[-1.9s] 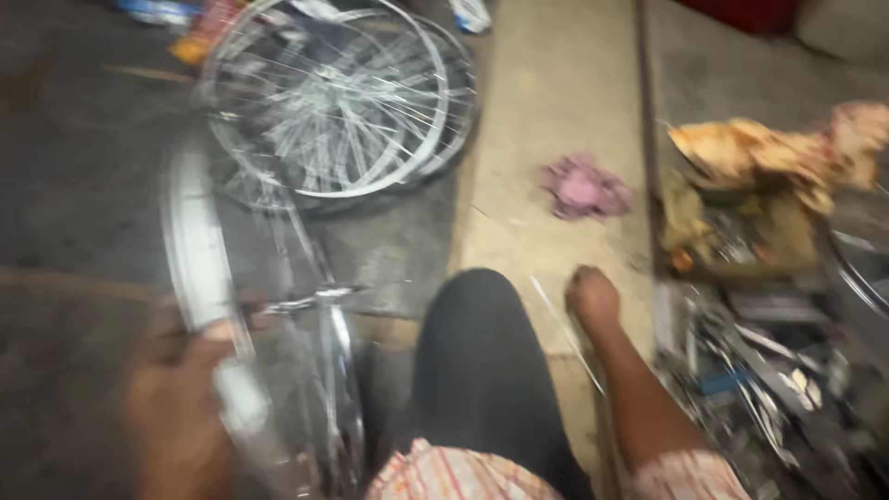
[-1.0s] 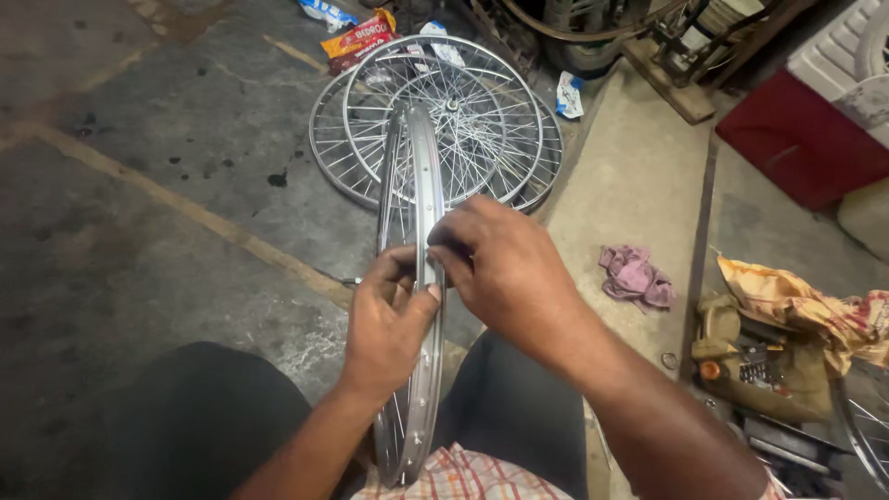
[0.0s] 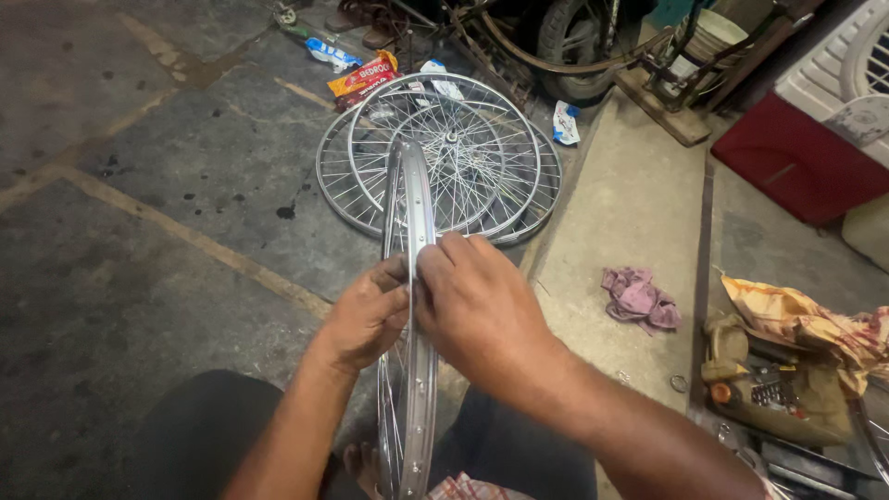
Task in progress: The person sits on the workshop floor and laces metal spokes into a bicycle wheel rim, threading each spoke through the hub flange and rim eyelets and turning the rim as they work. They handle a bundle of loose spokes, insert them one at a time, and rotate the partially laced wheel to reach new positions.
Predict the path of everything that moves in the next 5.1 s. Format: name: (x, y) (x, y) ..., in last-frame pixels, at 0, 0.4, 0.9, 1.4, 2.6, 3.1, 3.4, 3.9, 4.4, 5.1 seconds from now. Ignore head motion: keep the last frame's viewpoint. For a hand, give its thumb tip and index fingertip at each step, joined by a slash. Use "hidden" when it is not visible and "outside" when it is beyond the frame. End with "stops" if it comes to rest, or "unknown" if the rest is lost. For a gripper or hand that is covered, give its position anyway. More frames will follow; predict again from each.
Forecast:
partially laced silver bicycle wheel: (411, 314) (411, 313) (409, 314) (409, 313) (393, 312) (366, 309) (352, 309) (342, 313) (371, 302) (361, 303)
left hand: (405, 288)/(427, 267) (404, 289)/(424, 270) (401, 283)/(420, 263) (402, 286)/(418, 262) (382, 289)/(399, 278) (345, 302)/(353, 296) (322, 298)/(328, 290) (322, 154)/(348, 178) (344, 269)/(365, 258) (297, 294)/(310, 281)
right hand: (420, 297)/(427, 276) (420, 293)/(422, 269) (415, 289)/(420, 270) (413, 288)/(419, 268) (450, 257)/(449, 245) (416, 322)/(408, 310) (407, 320)/(401, 311) (400, 314)/(399, 326) (421, 312)/(425, 314) (608, 391)/(611, 388)

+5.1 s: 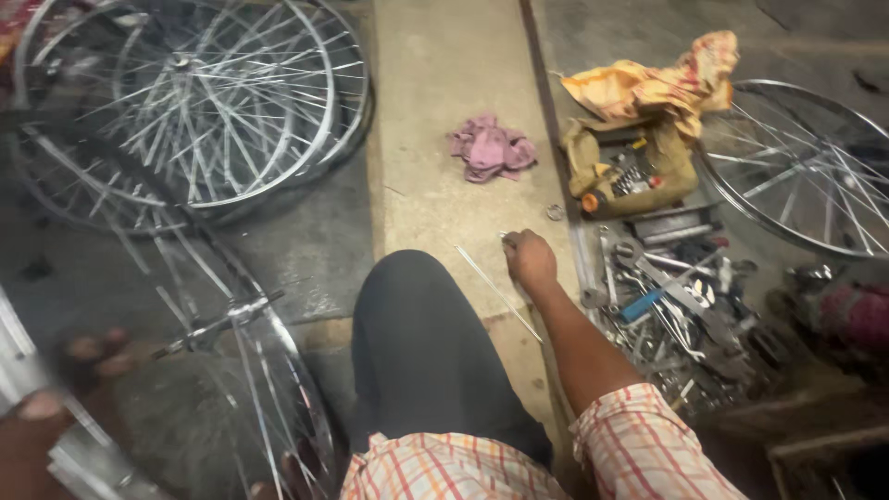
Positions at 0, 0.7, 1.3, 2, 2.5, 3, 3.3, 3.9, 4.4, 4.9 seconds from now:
partially laced silver bicycle wheel: (187, 333) (205, 350) (204, 360) (202, 355) (197, 355) (215, 345) (206, 351) (202, 353) (214, 334) (229, 321)
left hand: (80, 383)/(94, 353) (199, 336)/(182, 299) (214, 324)/(192, 281) (190, 310)/(197, 280) (176, 297)/(200, 261) (221, 294)/(226, 263) (196, 294)/(192, 261) (179, 302)/(197, 264) (175, 308)/(181, 285) (165, 315)/(181, 290)
right hand: (506, 246)/(508, 241) (372, 208)/(360, 196) (147, 318)/(151, 296) (161, 383)/(124, 359) (162, 361)/(120, 336) (165, 342)/(141, 322) (141, 337)/(116, 317) (124, 335)/(113, 311) (289, 247)/(302, 246) (289, 282)/(305, 292)

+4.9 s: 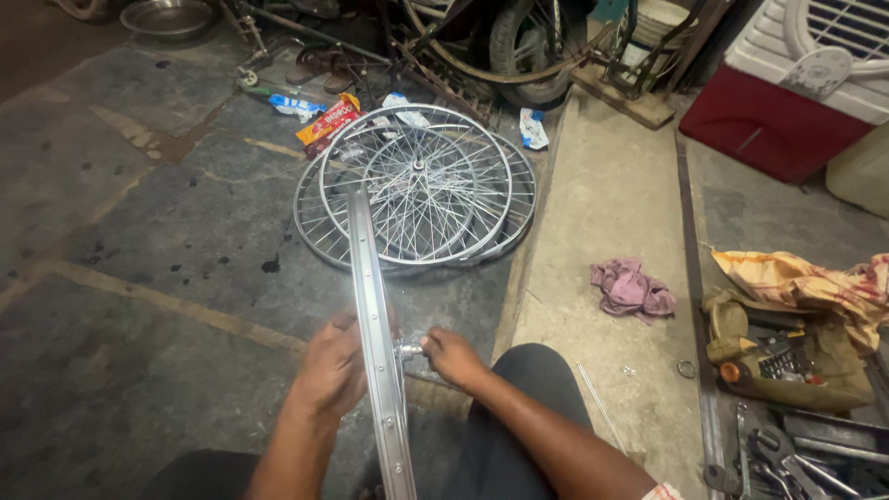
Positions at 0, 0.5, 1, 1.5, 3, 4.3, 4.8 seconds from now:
partially laced silver bicycle wheel: (381, 349) (363, 353) (350, 349) (335, 362) (262, 431) hidden hidden
thin metal spoke: (601, 410) (601, 410) (601, 410) (601, 410) (601, 410) (601, 410) (607, 429)
left hand: (366, 320)/(380, 308) (341, 338)/(360, 323) (323, 331)/(321, 320) (284, 321)/(267, 291) outside/(31, 488) unknown
right hand: (422, 339)/(429, 353) (425, 340)/(428, 355) (411, 341)/(416, 352) (379, 335)/(383, 347) (310, 393)/(306, 379) (369, 387)/(377, 353) (609, 430)/(613, 433)

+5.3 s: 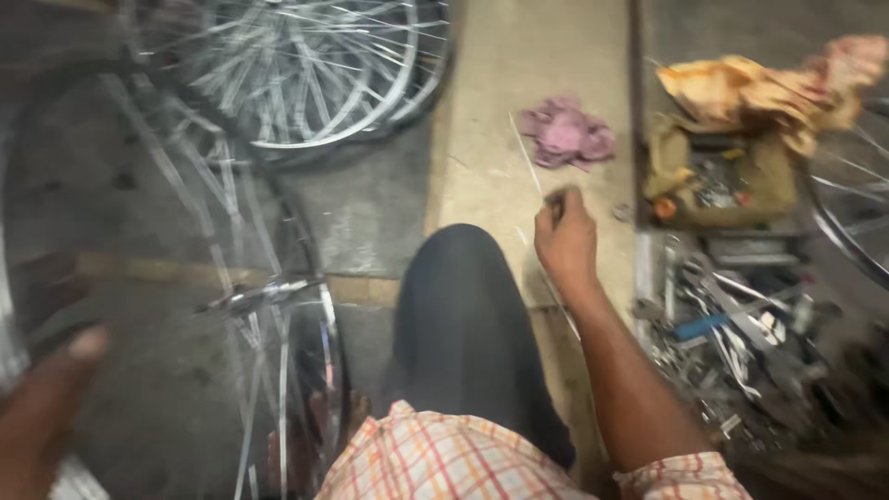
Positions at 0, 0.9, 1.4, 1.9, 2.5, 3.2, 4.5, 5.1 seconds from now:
partially laced silver bicycle wheel: (215, 299) (212, 307) (201, 310) (196, 317) (194, 319) (190, 319) (178, 324) (169, 330)
thin metal spoke: (545, 197) outside (80, 357) (108, 315) (98, 335) (129, 311) (121, 326) (104, 333)
left hand: (118, 332)/outside outside (80, 336)/(86, 339) (118, 302)/(122, 304) (68, 331)/(65, 329) (140, 301)/(146, 299) (152, 313)/(160, 313) (140, 323)/(143, 328)
right hand: (543, 205)/(553, 199) (302, 278)/(298, 268) (299, 285)/(291, 275) (294, 288)/(287, 277) (294, 290)/(285, 280) (292, 290)/(284, 280) (279, 296)/(273, 286) (269, 304)/(263, 293)

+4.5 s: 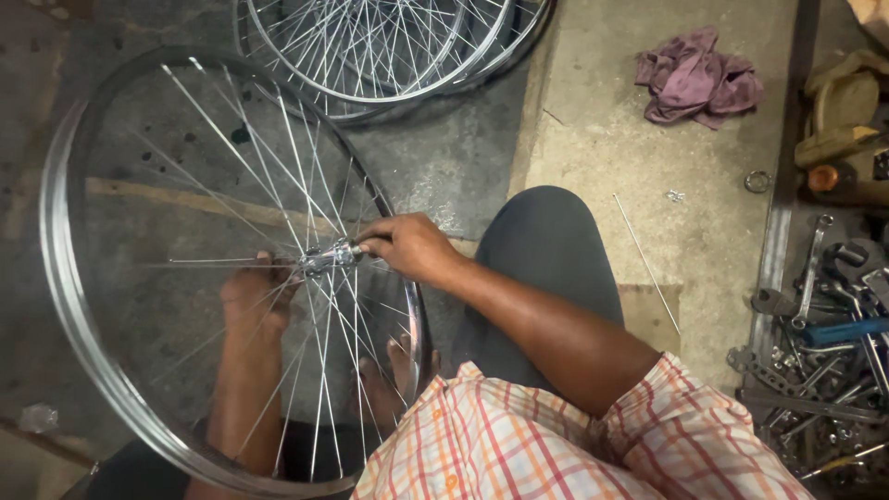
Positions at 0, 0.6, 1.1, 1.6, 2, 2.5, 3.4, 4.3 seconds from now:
thin metal spoke: (239, 261) (225, 267) (224, 268) (221, 273) (247, 320) (243, 312) (243, 313) (291, 274)
left hand: (263, 252)/(268, 253) (253, 260)/(256, 264) (250, 265)/(253, 268) (227, 267)/(237, 271) (228, 326)/(238, 314) (254, 296)/(270, 294) (257, 290)/(273, 291) (307, 269)/(319, 267)
right hand: (364, 248)/(359, 237) (354, 254)/(350, 243) (350, 254)/(346, 245) (354, 254)/(350, 245) (359, 255)/(355, 244) (357, 254)/(351, 245) (352, 255)/(349, 246) (409, 245)/(400, 233)

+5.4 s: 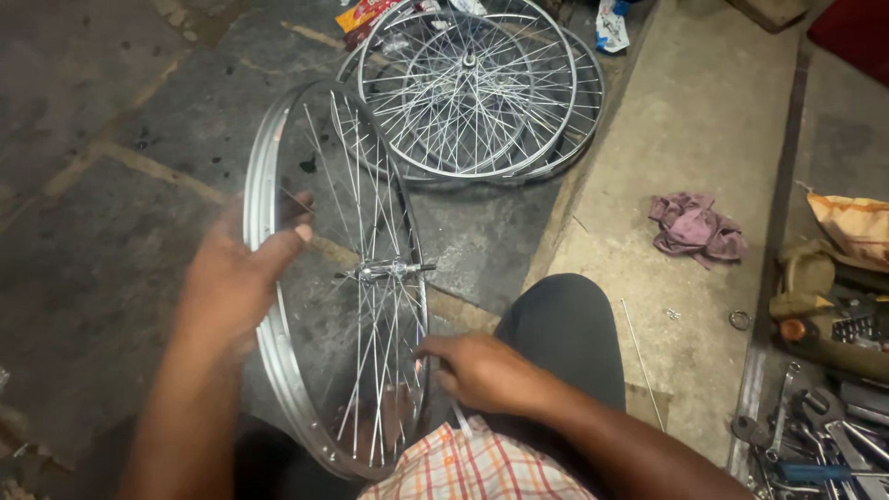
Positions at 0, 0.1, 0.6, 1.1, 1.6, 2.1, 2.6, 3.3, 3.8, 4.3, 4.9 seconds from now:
partially laced silver bicycle wheel: (350, 275) (358, 275) (373, 293) (371, 285) (381, 273) (365, 255) (382, 242) (414, 272) (418, 275) (422, 273) (413, 277)
left hand: (304, 237)/(292, 193) (315, 233)/(309, 188) (340, 313)/(335, 237) (336, 334)/(327, 260) (323, 275)/(311, 247) (251, 241)/(279, 217) (323, 261)/(332, 235) (421, 263)/(418, 237) (430, 260)/(422, 232) stops
right hand: (441, 376)/(424, 352) (404, 345)/(391, 334) (389, 241)/(382, 229) (400, 204)/(404, 197) (377, 284)/(374, 260) (660, 312)/(655, 300) (658, 323)/(659, 319) (667, 316)/(683, 311) (690, 302)/(692, 307) (557, 224)/(555, 202) (411, 237)/(422, 226)

